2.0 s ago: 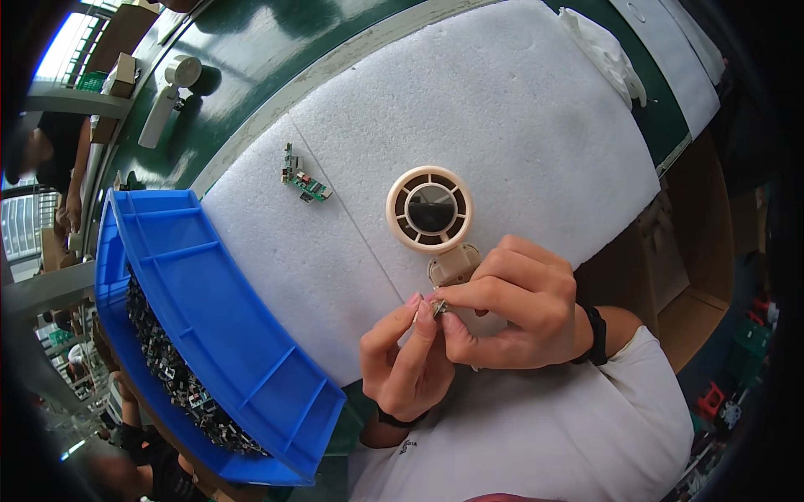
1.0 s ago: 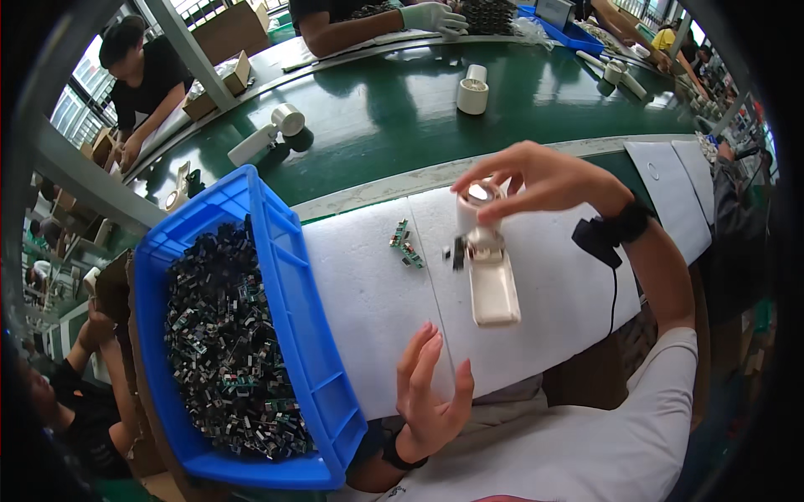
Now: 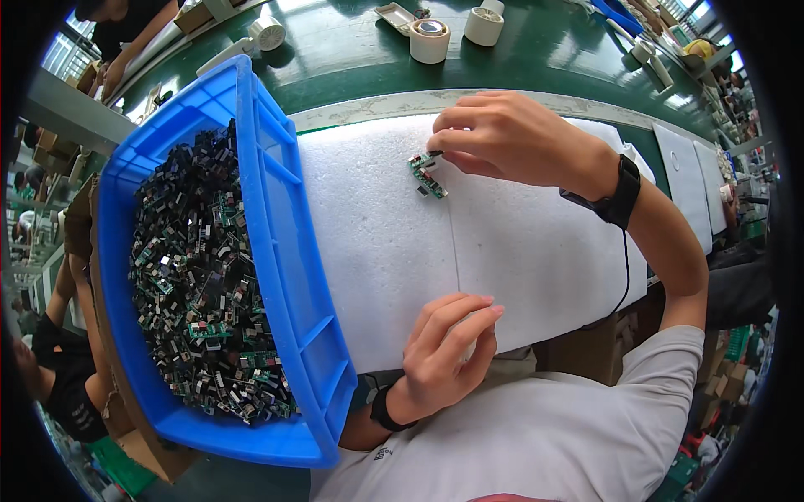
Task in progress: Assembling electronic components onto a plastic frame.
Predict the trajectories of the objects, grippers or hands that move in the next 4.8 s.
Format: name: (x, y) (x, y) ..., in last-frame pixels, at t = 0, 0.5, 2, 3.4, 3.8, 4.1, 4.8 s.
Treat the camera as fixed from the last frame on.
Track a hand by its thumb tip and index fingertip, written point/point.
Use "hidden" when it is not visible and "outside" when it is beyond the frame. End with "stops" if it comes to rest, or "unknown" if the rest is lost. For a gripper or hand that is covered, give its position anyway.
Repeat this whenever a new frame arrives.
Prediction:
cream handheld fan with open handle: (484, 24) (484, 24) (585, 204) (529, 263) (533, 256) (531, 261) (519, 271)
small green circuit board: (425, 161) (471, 288) (481, 322) (471, 313) (478, 320) (477, 309) (474, 306)
left hand: (479, 322)/(495, 310) (474, 310)/(443, 277) (459, 329)/(473, 307) (464, 328)/(447, 306) (463, 328)/(460, 300) (461, 320)/(450, 285) (462, 319)/(461, 290)
right hand: (453, 157)/(432, 145) (516, 289)/(509, 276) (627, 136)/(577, 151) (521, 314)/(514, 296) (517, 305)/(515, 287) (510, 295)/(515, 279) (503, 310)/(506, 300)

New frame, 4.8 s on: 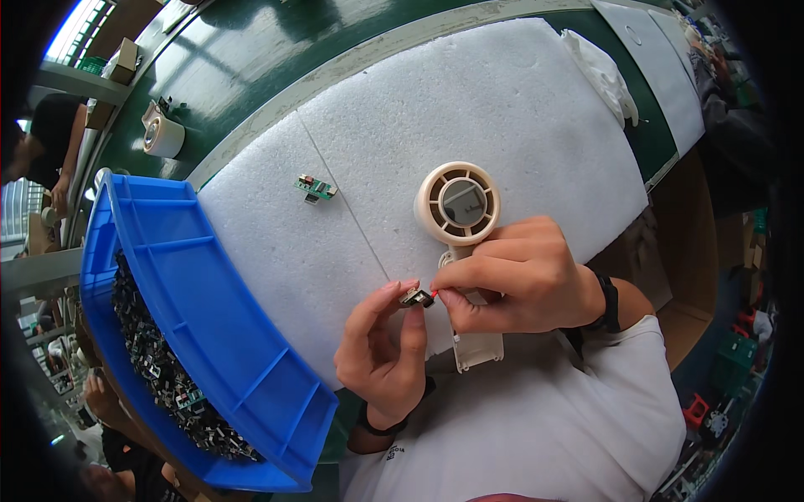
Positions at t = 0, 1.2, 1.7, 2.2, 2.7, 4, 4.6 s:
cream handheld fan with open handle: (462, 238) (454, 251) (452, 253) (451, 254) (442, 255) stops
small green circuit board: (417, 299) (430, 302) (426, 304) (430, 300) (434, 298) (466, 301) (476, 295)
left hand: (416, 311)/(395, 286) (424, 326)/(422, 299) (422, 327)/(420, 299) (427, 325)/(429, 303) (425, 318)/(420, 289) (436, 314)/(439, 301) (437, 317)/(444, 304)
right hand: (455, 291)/(447, 284) (454, 314)/(447, 297) (458, 312)/(449, 295) (457, 311)/(452, 294) (478, 321)/(470, 315) (494, 300)/(485, 291) (498, 299)/(489, 289)

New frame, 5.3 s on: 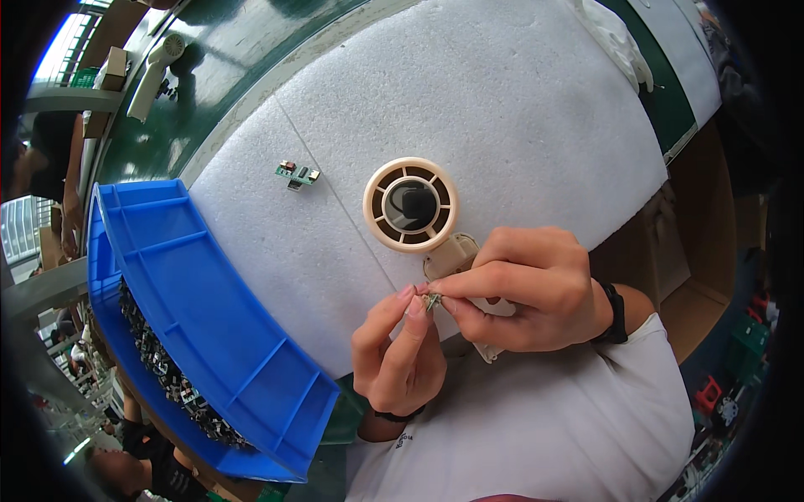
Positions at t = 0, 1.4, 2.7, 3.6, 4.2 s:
cream handheld fan with open handle: (430, 238) (440, 246) (184, 20) stops
small green circuit board: (432, 301) (427, 297) (172, 7) stops
left hand: (421, 305)/(421, 298) (425, 298)/(409, 286) (450, 294)/(449, 280) (433, 299)/(428, 298) (442, 289)/(438, 282)
right hand: (451, 303)/(440, 288) (449, 229)/(348, 189) unknown

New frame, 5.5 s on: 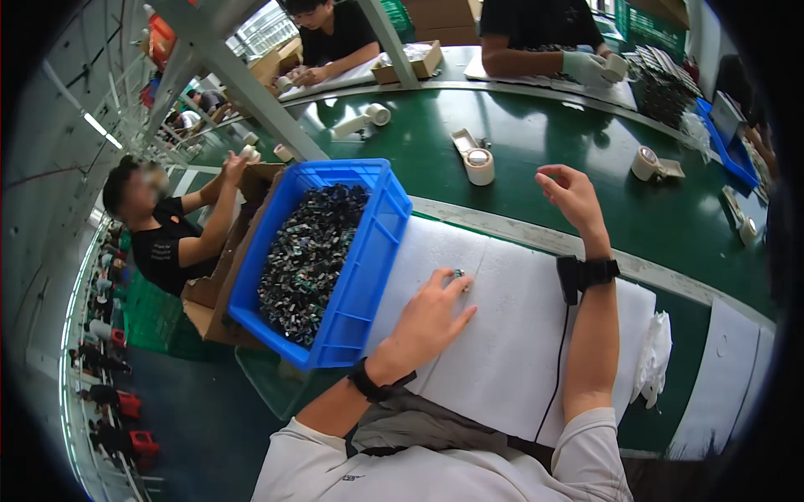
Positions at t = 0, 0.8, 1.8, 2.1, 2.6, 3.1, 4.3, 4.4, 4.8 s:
cream handheld fan with open handle: (651, 164) (651, 164) (592, 155) (589, 162) (561, 154) (527, 158) stops
cream handheld fan with open handle: (741, 218) (741, 218) (741, 218) (741, 218) (741, 218) (717, 199) (559, 343) stops
small green circuit board: (457, 274) (571, 225) (557, 193) (557, 194) (555, 199) (583, 205) (529, 309) (528, 342) (508, 376)
left hand: (472, 309)/(470, 280) (574, 238)/(584, 226) (559, 190)/(563, 184) (561, 192)/(564, 186) (557, 198)/(559, 190) (589, 206)/(592, 199) (532, 326)/(547, 304) (525, 356)/(539, 335) (504, 392)/(518, 372)
right hand: (539, 178)/(541, 176) (589, 184)/(588, 186) (613, 168)/(621, 142) (612, 151)/(641, 152) (596, 146)/(613, 163) (725, 221)/(746, 201) (545, 385)/(546, 358) (537, 380)/(538, 358) (533, 373)/(528, 355)

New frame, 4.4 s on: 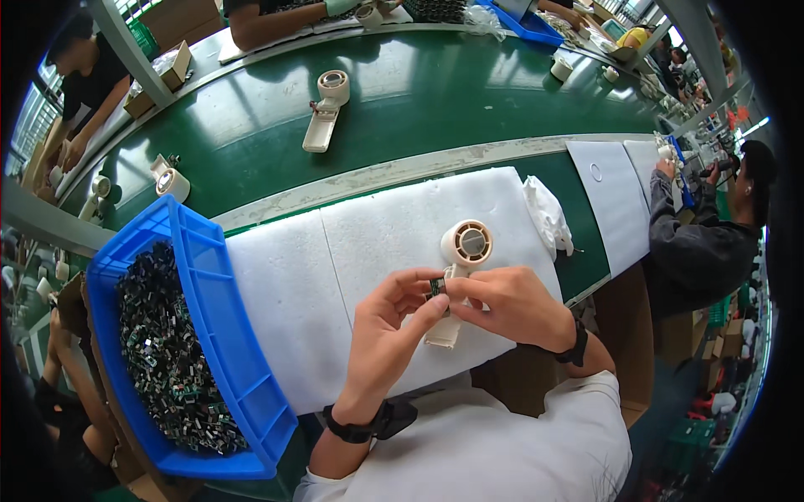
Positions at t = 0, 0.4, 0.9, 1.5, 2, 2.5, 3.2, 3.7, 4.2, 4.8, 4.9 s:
cream handheld fan with open handle: (461, 261) (460, 261) (454, 271) (448, 297) (444, 300) (444, 301) (444, 299) (446, 304) (440, 306) stops
small green circuit board: (437, 289) (433, 328) (418, 335) (401, 342) (407, 336) (401, 340) (418, 348) (384, 320) (391, 327) (401, 327) (403, 328)
left hand: (441, 301)/(436, 273) (440, 340)/(438, 316) (436, 358)/(446, 342) (406, 353)/(405, 336) (409, 343)/(408, 325) (409, 345)/(408, 330) (422, 348)/(418, 336) (393, 333)/(380, 308) (396, 337)/(391, 311) (397, 340)/(400, 314) (397, 341)/(401, 315)
right hand: (459, 308)/(445, 290) (449, 304)/(432, 294) (439, 319)/(442, 309) (420, 335)/(423, 321) (415, 340)/(411, 323) (411, 337)/(414, 327) (413, 339)/(411, 328) (425, 337)/(415, 322) stops

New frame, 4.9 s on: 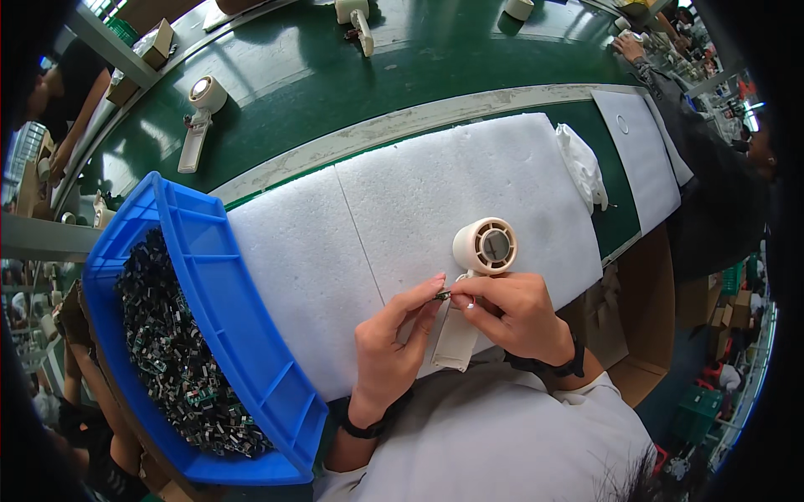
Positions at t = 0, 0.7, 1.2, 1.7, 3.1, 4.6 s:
cream handheld fan with open handle: (476, 269) (479, 274) (478, 293) (480, 298) (469, 274) (466, 273)
small green circuit board: (441, 295) (445, 306) (455, 332) (460, 339) (454, 288) (452, 296)
left hand: (433, 310)/(439, 281) (432, 320)/(443, 293) (439, 341)/(454, 318) (447, 351)/(460, 328) (442, 308)/(447, 277) (435, 312)/(444, 287)
right hand: (462, 302)/(458, 291) (464, 310)/(461, 299) (469, 339)/(471, 323) (469, 352)/(478, 329) (480, 294)/(484, 288) (471, 299)/(463, 289)

